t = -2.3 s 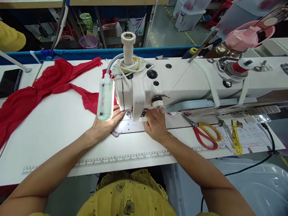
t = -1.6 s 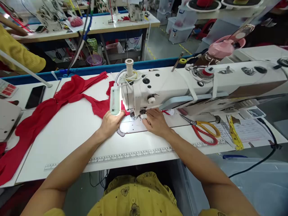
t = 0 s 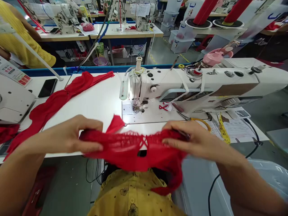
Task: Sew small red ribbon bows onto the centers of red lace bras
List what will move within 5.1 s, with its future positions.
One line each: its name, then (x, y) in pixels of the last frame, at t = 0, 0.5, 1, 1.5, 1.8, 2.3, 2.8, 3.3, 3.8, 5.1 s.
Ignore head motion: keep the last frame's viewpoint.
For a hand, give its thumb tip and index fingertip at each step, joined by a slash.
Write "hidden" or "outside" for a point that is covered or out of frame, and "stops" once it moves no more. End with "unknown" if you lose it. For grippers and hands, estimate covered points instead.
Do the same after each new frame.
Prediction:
red lace bra: (140, 150) (134, 128) (133, 126) stops
small metal thread snips: (184, 134) (147, 130) (141, 125) (142, 125) (142, 126) (141, 124) (141, 123) (141, 123) (142, 123) hidden
left hand: (106, 140)/(94, 138) (131, 133)/(136, 126) (133, 130)/(136, 122) (132, 126)/(136, 119) (130, 126)/(134, 119) (129, 127)/(133, 120) (129, 126)/(134, 118) (129, 126)/(134, 119) (129, 126)/(134, 119) (132, 118)/(132, 112)
right hand: (162, 135)/(163, 134) (147, 128)/(140, 124) (143, 125)/(135, 120) (144, 124)/(136, 121) (143, 125)/(136, 122) (143, 124)/(137, 120) (143, 124)/(137, 118) (142, 124)/(136, 119) (143, 124)/(136, 119) (139, 114)/(139, 112)

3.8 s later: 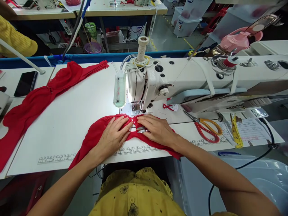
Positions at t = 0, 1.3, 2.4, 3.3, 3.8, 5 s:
small metal thread snips: (143, 130) hidden (160, 111) stops
left hand: (128, 132)/(134, 123) (130, 122)/(131, 114) (131, 123)/(126, 127) (132, 124)/(131, 126) (126, 130)/(132, 127) (124, 133)/(133, 124)
right hand: (145, 128)/(136, 123) (140, 117)/(139, 113) (137, 121)/(136, 122) (135, 122)/(135, 124) (136, 130)/(132, 126) (134, 133)/(132, 124)

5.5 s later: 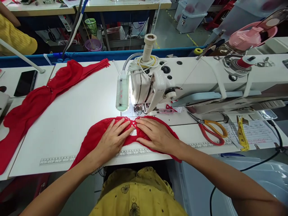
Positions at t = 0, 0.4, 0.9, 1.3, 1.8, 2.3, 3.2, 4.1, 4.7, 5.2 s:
red lace bra: (132, 131) (133, 133) (133, 134) (122, 146) (105, 172) (99, 178) (102, 181) (100, 182) (82, 124) (106, 118)
left hand: (125, 136)/(134, 128) (128, 135)/(135, 129) (128, 127)/(131, 121) (119, 127)/(118, 131) (109, 145)/(103, 144) (98, 154)/(102, 155) (108, 154)/(111, 156) (99, 163)/(99, 165) (105, 129)/(108, 131) (130, 126)/(134, 125)
right hand: (138, 138)/(134, 125) (139, 137)/(135, 129) (146, 123)/(146, 117) (127, 178)/(125, 168) (110, 152)/(108, 154) (100, 154)/(107, 153) (116, 150)/(116, 154) (102, 166)/(105, 161) (113, 121)/(113, 123) (139, 120)/(134, 118)

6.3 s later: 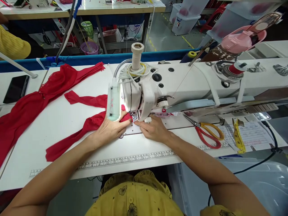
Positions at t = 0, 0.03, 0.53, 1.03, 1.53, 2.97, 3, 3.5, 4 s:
red lace bra: (99, 118) (99, 118) (99, 116) (99, 116) (98, 115) (87, 125) (87, 128) (91, 147) (94, 146)
left hand: (125, 124)/(127, 124) (125, 124)/(127, 124) (125, 124)/(129, 123) (124, 123)/(133, 120) (121, 122)/(130, 118) (99, 116)/(101, 121) (98, 121)/(100, 124) (105, 141)/(111, 140) (111, 145)/(111, 144)
right hand: (142, 123)/(135, 123) (142, 123)/(135, 124) (143, 123)/(139, 127) (140, 122)/(138, 126) (140, 122)/(137, 123) (136, 126)/(133, 126) (135, 128)/(132, 129) (206, 138)/(202, 132) (208, 135)/(207, 131)

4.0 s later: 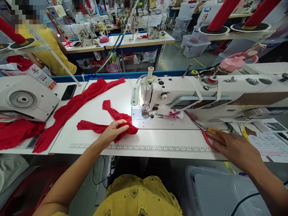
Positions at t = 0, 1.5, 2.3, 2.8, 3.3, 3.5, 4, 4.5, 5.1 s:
red lace bra: (119, 125) (116, 124) (120, 141) (148, 143) (144, 136) (141, 134) (141, 133) stops
scissors with red and yellow handles: (207, 132) (146, 137) (197, 131) stops
left hand: (131, 125)/(129, 128) (129, 127)/(130, 130) (146, 136)/(142, 123) (111, 134)/(111, 124) (141, 147)/(145, 134) (138, 140)/(142, 131) (139, 137)/(143, 130) (141, 137)/(143, 127) (139, 132)/(143, 127)
right hand: (214, 137)/(214, 135) (141, 139)/(152, 142) (131, 150)/(131, 146) (172, 131)/(170, 129) (154, 138)/(150, 133) (152, 134)/(147, 132) (147, 134)/(144, 128) stops

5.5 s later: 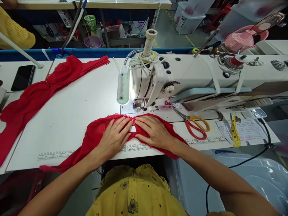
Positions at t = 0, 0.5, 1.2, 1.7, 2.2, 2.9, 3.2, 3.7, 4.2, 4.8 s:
red lace bra: (132, 130) (132, 128) (132, 129) (132, 130) (123, 146) (116, 156) (116, 157) (88, 157) (110, 135) (105, 133)
left hand: (129, 133)/(133, 122) (129, 133)/(133, 123) (129, 133)/(132, 123) (129, 123)/(130, 118) (119, 122)/(122, 124) (122, 143)/(123, 132) (120, 140)/(123, 139) (97, 123)/(101, 126) (131, 114)/(131, 113) (131, 128)/(134, 119)
right hand: (137, 135)/(134, 122) (138, 133)/(134, 122) (139, 133)/(136, 123) (151, 118)/(148, 113) (132, 156)/(130, 156) (130, 136)/(126, 136) (129, 139)/(128, 142) (102, 137)/(107, 139) (139, 120)/(138, 123) (137, 121)/(134, 118)

